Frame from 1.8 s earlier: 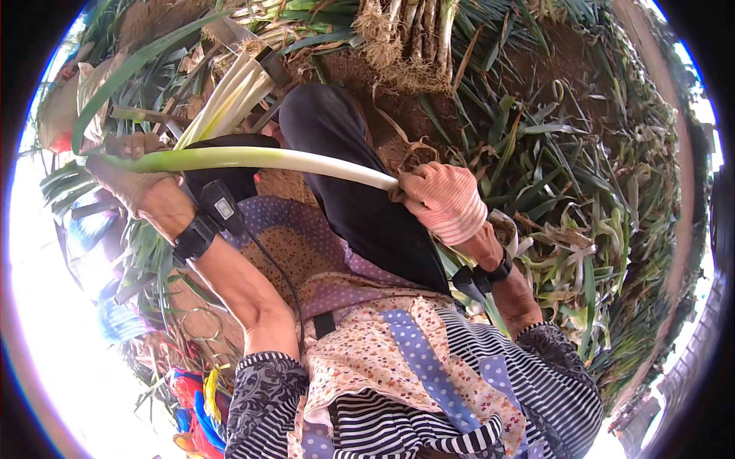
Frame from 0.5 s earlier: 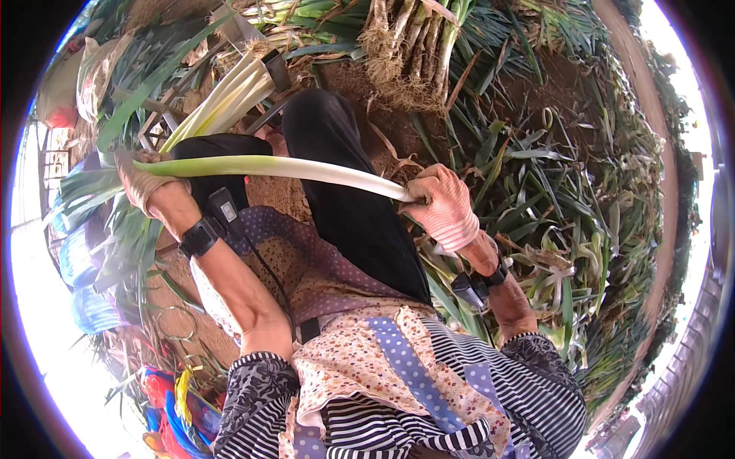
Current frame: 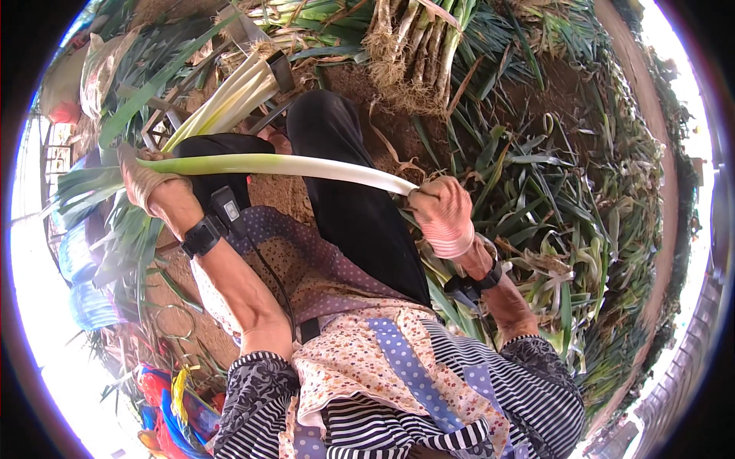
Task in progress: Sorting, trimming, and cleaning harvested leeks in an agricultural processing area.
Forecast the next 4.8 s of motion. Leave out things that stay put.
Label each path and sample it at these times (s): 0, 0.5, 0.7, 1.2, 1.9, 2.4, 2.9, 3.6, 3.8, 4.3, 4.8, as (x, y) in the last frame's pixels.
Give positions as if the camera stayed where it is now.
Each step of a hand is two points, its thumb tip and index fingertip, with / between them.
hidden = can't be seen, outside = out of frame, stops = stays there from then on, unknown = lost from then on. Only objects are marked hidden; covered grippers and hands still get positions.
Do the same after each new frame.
long peeled leek: (255, 164) (255, 163) (257, 161) (248, 160) (137, 151) (53, 155) (154, 134) (184, 131) (186, 134) (193, 137) (192, 135)
left hand: (123, 142)/(134, 158) (128, 142)/(137, 157) (129, 139)/(137, 156) (132, 144)/(144, 154) (33, 250)/(45, 249) unknown
right hand: (413, 208)/(414, 200) (413, 210)/(412, 195) (418, 212)/(421, 208) (433, 211)/(451, 172) (446, 133)/(474, 108) (181, 50)/(183, 8) (230, 58)/(225, 51) (260, 59)/(260, 61) (259, 63)/(260, 63) (251, 66)/(254, 65) (258, 70)/(257, 70)

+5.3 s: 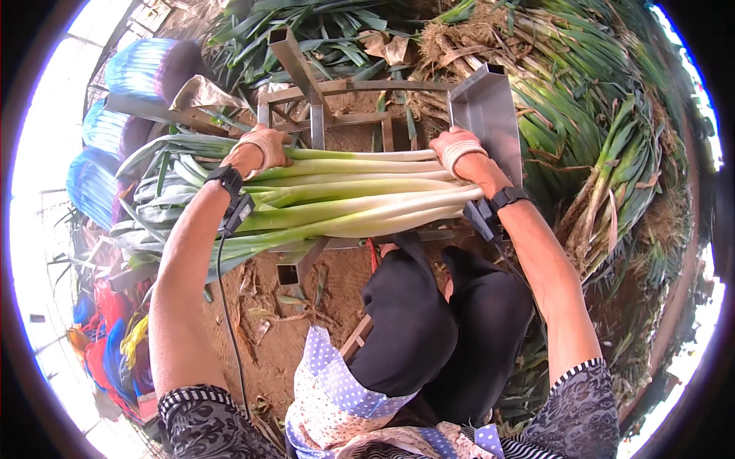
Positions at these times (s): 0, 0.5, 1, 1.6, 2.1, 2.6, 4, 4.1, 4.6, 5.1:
long peeled leek: (322, 155) (319, 144) (351, 158) hidden hidden hidden hidden hidden hidden hidden
thick leek with broad green leaves: hidden hidden hidden (665, 307) (662, 259) (683, 326) (640, 426) (638, 427) (627, 428) (611, 445)
left hand: (287, 163)/(286, 142) (273, 159)/(258, 137) (261, 203)/(251, 174) (612, 340)/(614, 326) (600, 254)/(595, 261) (588, 244)/(580, 260) (580, 255)/(575, 256) (580, 263)/(571, 262) (574, 332)/(571, 321) (570, 257)/(560, 267)
right hand: (446, 151)/(443, 151) (469, 142)/(466, 137) (509, 207)/(514, 190) (560, 296)/(564, 292) (557, 214)/(562, 218) (599, 255)/(590, 256) (540, 399)/(558, 396) (542, 406)/(555, 405) (535, 401)/(546, 399) (506, 423)/(524, 418)

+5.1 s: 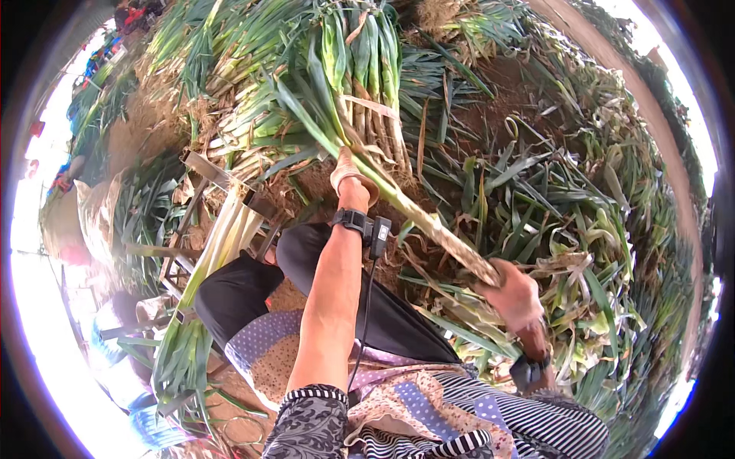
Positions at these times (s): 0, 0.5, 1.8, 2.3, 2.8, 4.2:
thick leek with broad green leaves: (381, 184) (374, 180) (356, 164) (302, 171) (353, 168) (283, 186)
left hand: (339, 145)/(349, 157) (318, 133)/(343, 130) (313, 132)/(351, 135) (274, 140)/(311, 121) (328, 131)/(359, 122) (325, 127)/(311, 126)
right hand: (473, 285)/(490, 260) (449, 256)/(472, 221) (422, 199)/(432, 172) (472, 235)/(477, 241) (381, 160)/(379, 157) (417, 261)/(410, 254)

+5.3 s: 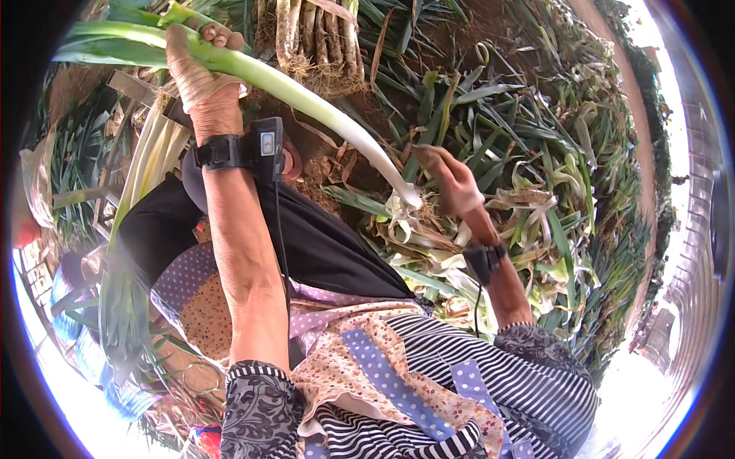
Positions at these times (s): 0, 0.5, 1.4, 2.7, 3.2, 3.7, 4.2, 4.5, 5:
thick leek with broad green leaves: (258, 75) (261, 67) (218, 49) (237, 72) (249, 94) (255, 88) (255, 82) (251, 89) (265, 82)
left hand: (178, 24)/(196, 27) (164, 24)/(192, 16) (158, 56)/(221, 18) (173, 47)/(229, 31) (128, 66)/(182, 41) (119, 93)/(178, 47) (133, 78)/(166, 59) (146, 53)/(165, 57) (141, 64)/(161, 74)
right hand: (430, 165)/(419, 154) (468, 248)/(476, 248) (323, 73)/(342, 51) (351, 148)/(349, 143) (455, 230)/(457, 230) (476, 229)/(486, 219) (424, 200)/(426, 189) (459, 213)/(464, 195) (455, 148)/(403, 143)

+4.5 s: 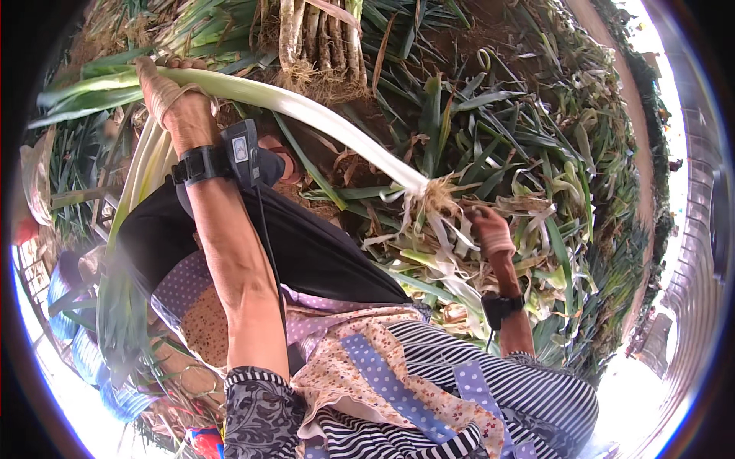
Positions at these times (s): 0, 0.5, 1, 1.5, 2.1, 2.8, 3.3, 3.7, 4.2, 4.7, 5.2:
thick leek with broad green leaves: (253, 93) (267, 88) (243, 83) (221, 81) (69, 148) (101, 224) (120, 215) (115, 222) (119, 213) (129, 219) (125, 226)
left hand: (146, 54)/(165, 59) (141, 66)/(160, 76) (142, 70)/(158, 72) (150, 68)/(169, 74) unknown
right hand: (459, 220)/(464, 201) (459, 158)/(406, 151) (520, 212)/(520, 211) (428, 150)/(445, 121) (307, 102)/(302, 70) (145, 119)/(144, 120) (153, 135)/(152, 136) (149, 147)/(147, 147) (148, 144)/(148, 143) (152, 159)/(155, 156) (162, 138)/(163, 132)

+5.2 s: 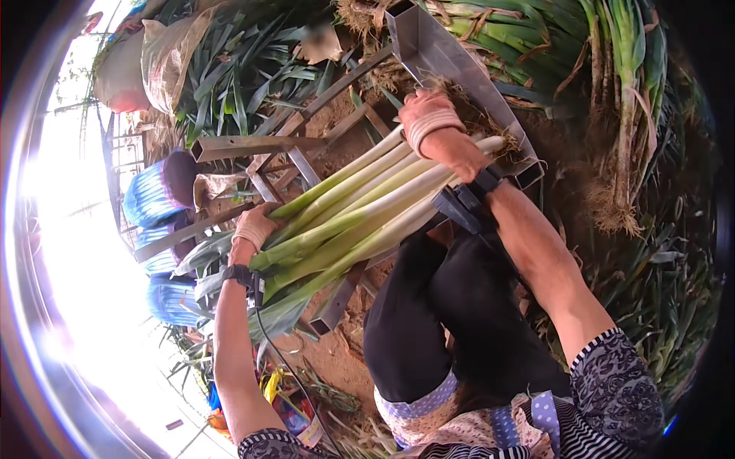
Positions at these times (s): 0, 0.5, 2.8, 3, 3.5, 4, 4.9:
left hand: (285, 221)/(280, 205) (298, 227)/(288, 206) (520, 148)/(520, 111) (679, 179)/(672, 152) (638, 129)/(627, 132) (633, 130)/(626, 143) (569, 164)/(574, 165)
right hand: (415, 125)/(415, 115) (418, 144)/(416, 128) (618, 252)/(624, 226) (624, 284)/(638, 276) (591, 178)/(604, 174) (628, 271)/(623, 251) (617, 330)/(623, 301)

